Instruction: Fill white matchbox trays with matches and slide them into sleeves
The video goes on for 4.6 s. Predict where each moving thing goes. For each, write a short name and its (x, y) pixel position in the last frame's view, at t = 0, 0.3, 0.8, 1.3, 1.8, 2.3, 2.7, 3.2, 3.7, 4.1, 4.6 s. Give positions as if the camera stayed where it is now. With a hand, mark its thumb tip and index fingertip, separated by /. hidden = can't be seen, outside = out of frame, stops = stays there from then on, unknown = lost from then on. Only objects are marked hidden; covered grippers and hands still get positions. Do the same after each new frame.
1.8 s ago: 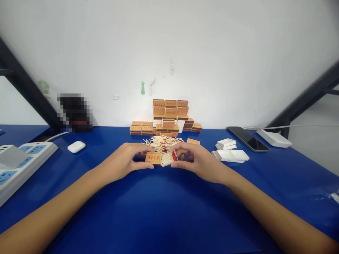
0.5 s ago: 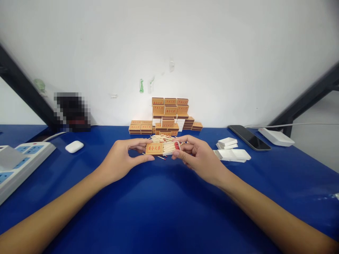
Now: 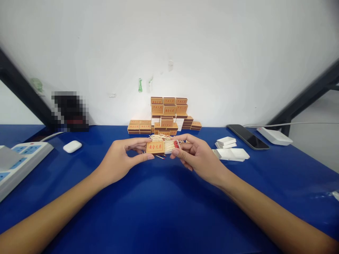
orange matchbox sleeve: (155, 147) (154, 145) (157, 148) (156, 148) (156, 150) (157, 149) (157, 151) (134, 121) (145, 119) stops
left hand: (155, 156)/(152, 139) (155, 153)/(151, 136) (156, 155)/(152, 140) (157, 156)/(157, 144) (158, 158)/(156, 139) (160, 156)/(157, 139) (161, 158)/(159, 142) (134, 124)/(134, 119) (143, 121)/(140, 121) (144, 122)/(140, 120) (150, 152)/(152, 151)
right hand: (171, 148)/(172, 142) (171, 147)/(172, 141) (170, 147)/(173, 143) (169, 147)/(171, 142) (166, 151)/(164, 138) (162, 157)/(167, 140) (157, 163)/(166, 143) (170, 156)/(167, 136) (179, 146)/(174, 145) (191, 137)/(188, 139) (196, 141)/(197, 142)

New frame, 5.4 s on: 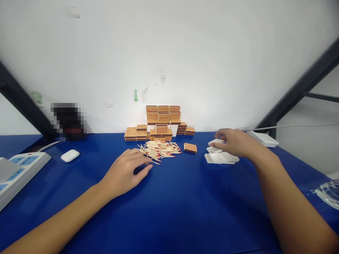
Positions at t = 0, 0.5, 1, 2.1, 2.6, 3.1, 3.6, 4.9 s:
white matchbox tray: (217, 143) (162, 168) (161, 177) (162, 177) (160, 174) stops
small bunch of red-tipped matches: hidden hidden hidden (169, 157) (172, 158) (170, 162) (162, 176) (161, 177)
left hand: (151, 165)/(153, 164) (161, 184)/(157, 164) (158, 184)/(158, 175) (158, 184)/(159, 175) (158, 180)/(158, 172) (158, 178)/(158, 170) (159, 179)/(159, 171) (159, 181)/(157, 172)
right hand: (211, 143)/(216, 139) (158, 175)/(165, 164) (173, 156)/(170, 154) (170, 158)/(171, 158) (173, 157)/(177, 159) (171, 160)/(174, 165) (165, 170)/(164, 172) (170, 164)/(172, 167)

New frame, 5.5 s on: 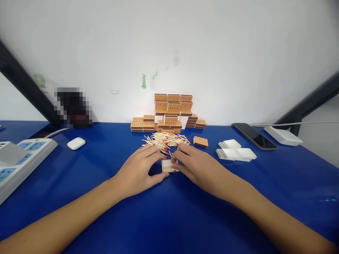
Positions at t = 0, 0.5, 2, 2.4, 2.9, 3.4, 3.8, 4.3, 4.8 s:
red-tipped match: hidden hidden (190, 163) (173, 169) (172, 172) (171, 171) (171, 171) hidden hidden
red-tipped match: hidden hidden hidden hidden (184, 155) (183, 155) (182, 151) (173, 170) hidden
right hand: (175, 164)/(175, 165) (176, 164)/(176, 167) (191, 161)/(195, 165) (178, 164)/(179, 168) (186, 148)/(187, 151) (187, 154)/(183, 157) (182, 152)/(183, 157) (187, 144)/(188, 148) (177, 154)/(178, 156)

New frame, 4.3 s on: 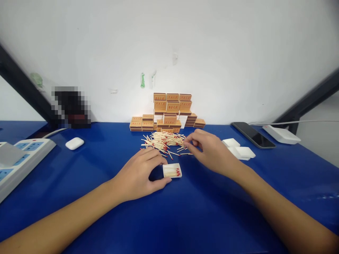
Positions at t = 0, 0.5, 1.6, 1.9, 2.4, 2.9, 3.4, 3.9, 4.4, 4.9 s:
red-tipped match: (174, 153) (173, 153) (168, 172) (168, 171) (170, 173) hidden hidden hidden hidden hidden
red-tipped match: hidden hidden hidden hidden (187, 154) (187, 156) (185, 155) (171, 168) hidden hidden
red-tipped match: hidden hidden hidden hidden hidden hidden hidden (182, 151) (182, 154) (168, 168)
right hand: (185, 144)/(187, 148) (176, 154)/(177, 156) (174, 164)/(173, 167) (170, 171)/(171, 174) (195, 152)/(197, 152) (188, 154)/(191, 157) (184, 152)/(189, 158) (182, 148)/(181, 150) (182, 151)/(184, 154) (171, 161)/(171, 164)

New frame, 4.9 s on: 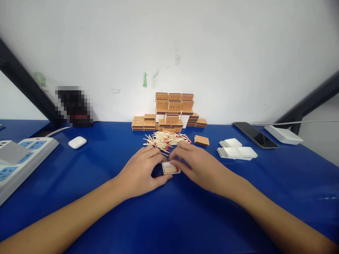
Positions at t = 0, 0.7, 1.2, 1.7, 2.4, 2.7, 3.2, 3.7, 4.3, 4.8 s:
white matchbox tray: (171, 168) (175, 179) (169, 170) (168, 166) (169, 167) (170, 166) (168, 162) (168, 162) (170, 166) (169, 166)
small bunch of red-tipped matches: hidden hidden hidden hidden hidden hidden hidden (178, 154) (182, 158) (183, 159)
left hand: (170, 174)/(167, 166) (174, 189)/(171, 176) (170, 178)/(167, 169) (169, 174)/(164, 164) (170, 175)/(165, 166) (170, 173)/(166, 164) (169, 170)/(164, 162) (168, 169)/(163, 161) (169, 174)/(166, 164) (169, 174)/(167, 164)
right hand: (174, 160)/(174, 163) (162, 146)/(165, 146) (170, 148)/(174, 149) (172, 143)/(180, 148) (175, 159)/(177, 162) (188, 156)/(194, 158) (187, 162)/(188, 166) (178, 157)/(179, 155) (183, 157)/(186, 160) (184, 156)/(188, 161)

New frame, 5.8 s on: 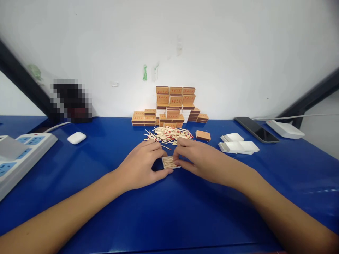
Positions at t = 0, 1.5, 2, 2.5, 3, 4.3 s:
right hand: (176, 162)/(177, 166) (172, 165)/(171, 172) (170, 171)/(173, 174) (181, 146)/(181, 152) (191, 153)/(192, 156) (192, 145)/(196, 148)

